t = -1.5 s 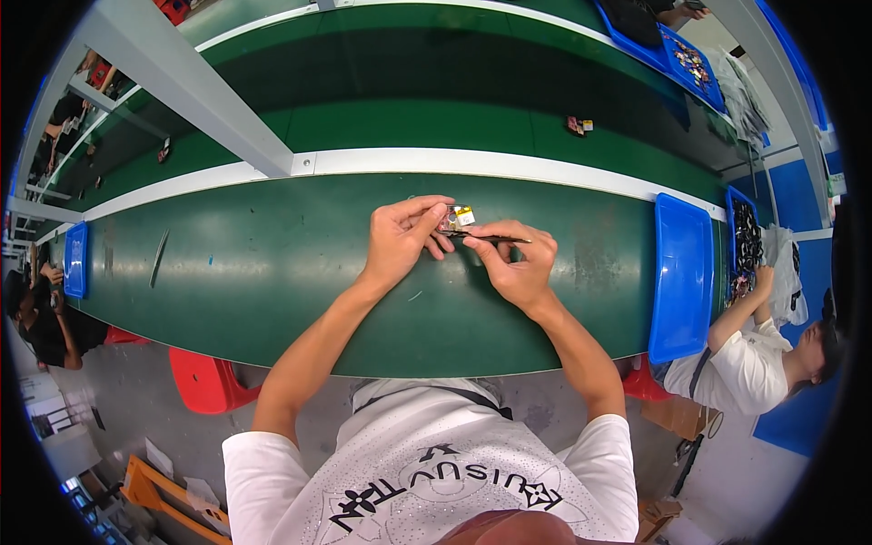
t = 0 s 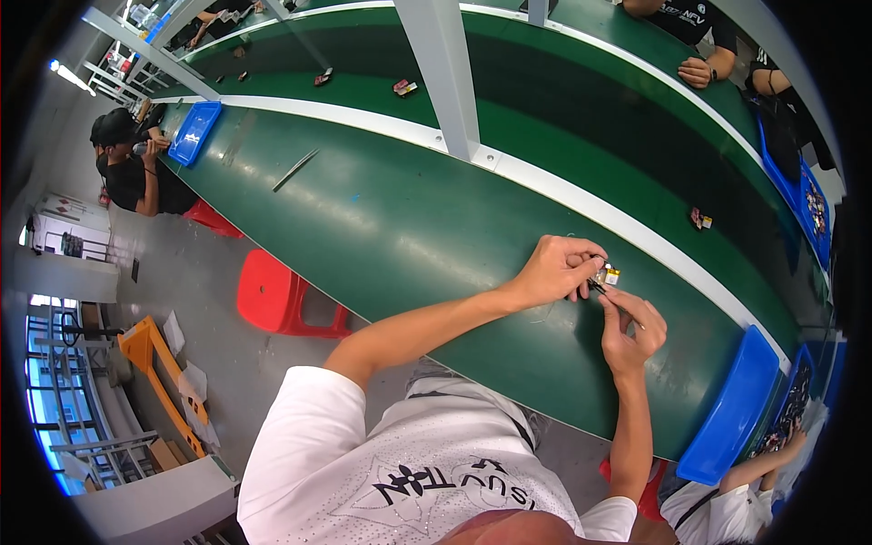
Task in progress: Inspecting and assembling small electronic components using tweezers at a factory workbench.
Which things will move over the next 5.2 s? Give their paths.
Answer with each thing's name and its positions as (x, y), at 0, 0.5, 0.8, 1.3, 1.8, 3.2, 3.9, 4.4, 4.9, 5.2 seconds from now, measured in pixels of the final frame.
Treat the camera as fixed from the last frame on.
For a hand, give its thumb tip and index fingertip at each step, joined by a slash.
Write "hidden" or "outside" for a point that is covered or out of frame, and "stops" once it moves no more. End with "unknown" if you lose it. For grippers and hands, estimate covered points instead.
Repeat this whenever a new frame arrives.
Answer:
small electronic module with battery: (604, 275) (605, 274) (605, 274) (603, 275) (604, 274) (603, 279) (603, 280) (609, 281) (560, 141) (513, 123)
left hand: (600, 261)/(604, 260) (600, 271)/(606, 260) (598, 270)/(605, 261) (598, 268)/(603, 263) (596, 268)/(601, 263) (600, 267)/(605, 267) (599, 268)/(603, 268) (600, 271)/(605, 269) (538, 129)/(536, 128) (576, 125)/(576, 115)

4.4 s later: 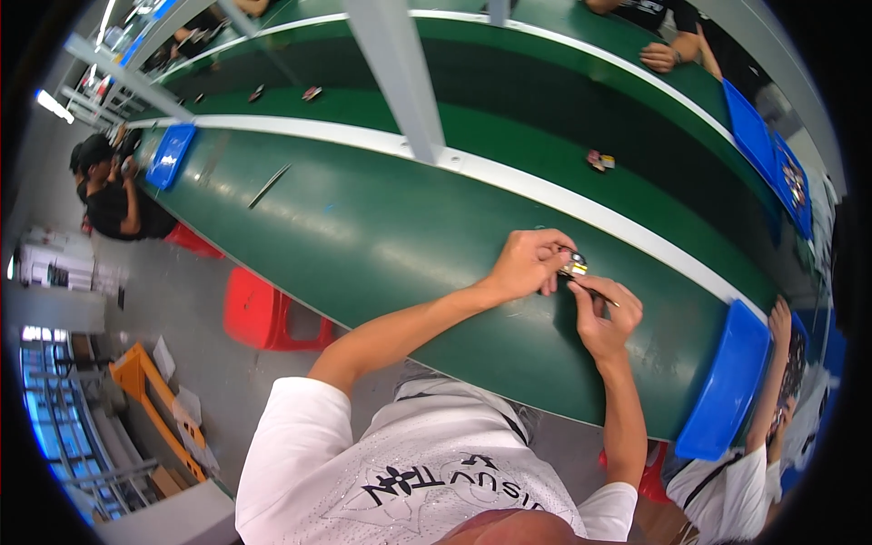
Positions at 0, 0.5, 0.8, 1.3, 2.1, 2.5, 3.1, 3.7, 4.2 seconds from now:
black tweezers: (593, 290) (585, 285) (584, 282) (587, 284) (595, 276) (608, 274) (601, 277) (607, 271) (608, 270)
small electronic module with battery: (574, 264) (515, 136) (468, 123) stops
small electronic module with battery: (599, 161) (599, 161) (599, 161) (586, 163) (563, 243) (565, 242) (577, 251) (581, 259) (583, 261)
left hand: (568, 256)/(573, 255) (497, 127)/(495, 125) (534, 118)/(533, 109) (573, 146)/(558, 142) (557, 229)/(555, 228) (558, 229)/(554, 231) (559, 241)/(557, 237) (565, 252)/(565, 243) (567, 254)/(567, 245)
right hand: (577, 283)/(581, 278) (571, 278)/(579, 276) (573, 277)/(581, 276) (575, 278)/(583, 277) (579, 271)/(587, 268) (589, 273)/(598, 268) stops

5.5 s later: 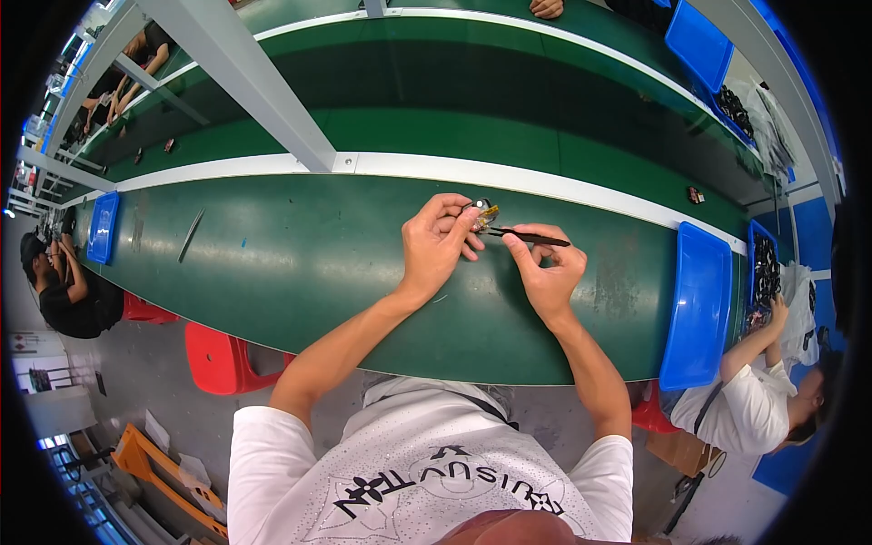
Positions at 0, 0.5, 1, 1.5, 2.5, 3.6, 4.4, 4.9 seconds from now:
small electronic module with battery: (482, 215) (486, 216) (486, 215) (484, 215) hidden (487, 218) (498, 232) (497, 233)

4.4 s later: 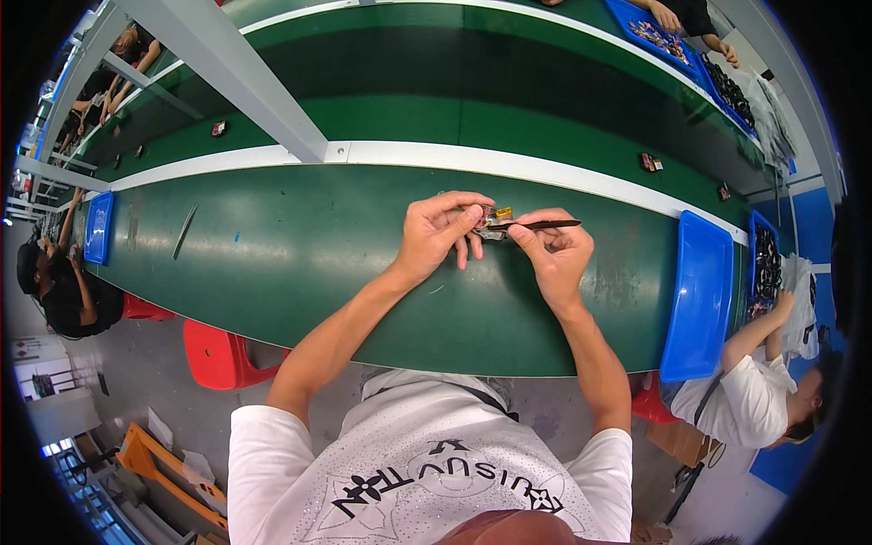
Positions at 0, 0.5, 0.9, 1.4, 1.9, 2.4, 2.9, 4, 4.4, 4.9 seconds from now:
black tweezers: (538, 225) (537, 228) (534, 232) (526, 237) (517, 251) (514, 247) (520, 256) (519, 228) (511, 233) (511, 236)
small electronic module with battery: (495, 221) (495, 223) (493, 221) (488, 226) (483, 218) (488, 220) (491, 223) (417, 100) (396, 103) (396, 103)
small electronic module with battery: (650, 162) (650, 162) (650, 162) (650, 162) (650, 162) (650, 162) (650, 162) (650, 162) (650, 162) (626, 168)
left hand: (475, 208)/(489, 205) (477, 212)/(489, 205) (476, 211)/(488, 202) (475, 211)/(485, 208) (468, 203)/(477, 199) (471, 206)/(480, 200) (478, 214)/(486, 203) (414, 97)/(407, 94) (545, 123)/(539, 123) (550, 139)/(538, 137)
right hand: (514, 226)/(521, 219) (511, 229)/(519, 223) (510, 230)/(517, 226) (505, 235)/(512, 229) (495, 246)/(506, 240) (498, 243)/(505, 239) (496, 245)/(499, 245) (503, 224)/(511, 222) (499, 230)/(507, 228) (495, 231)/(502, 228)

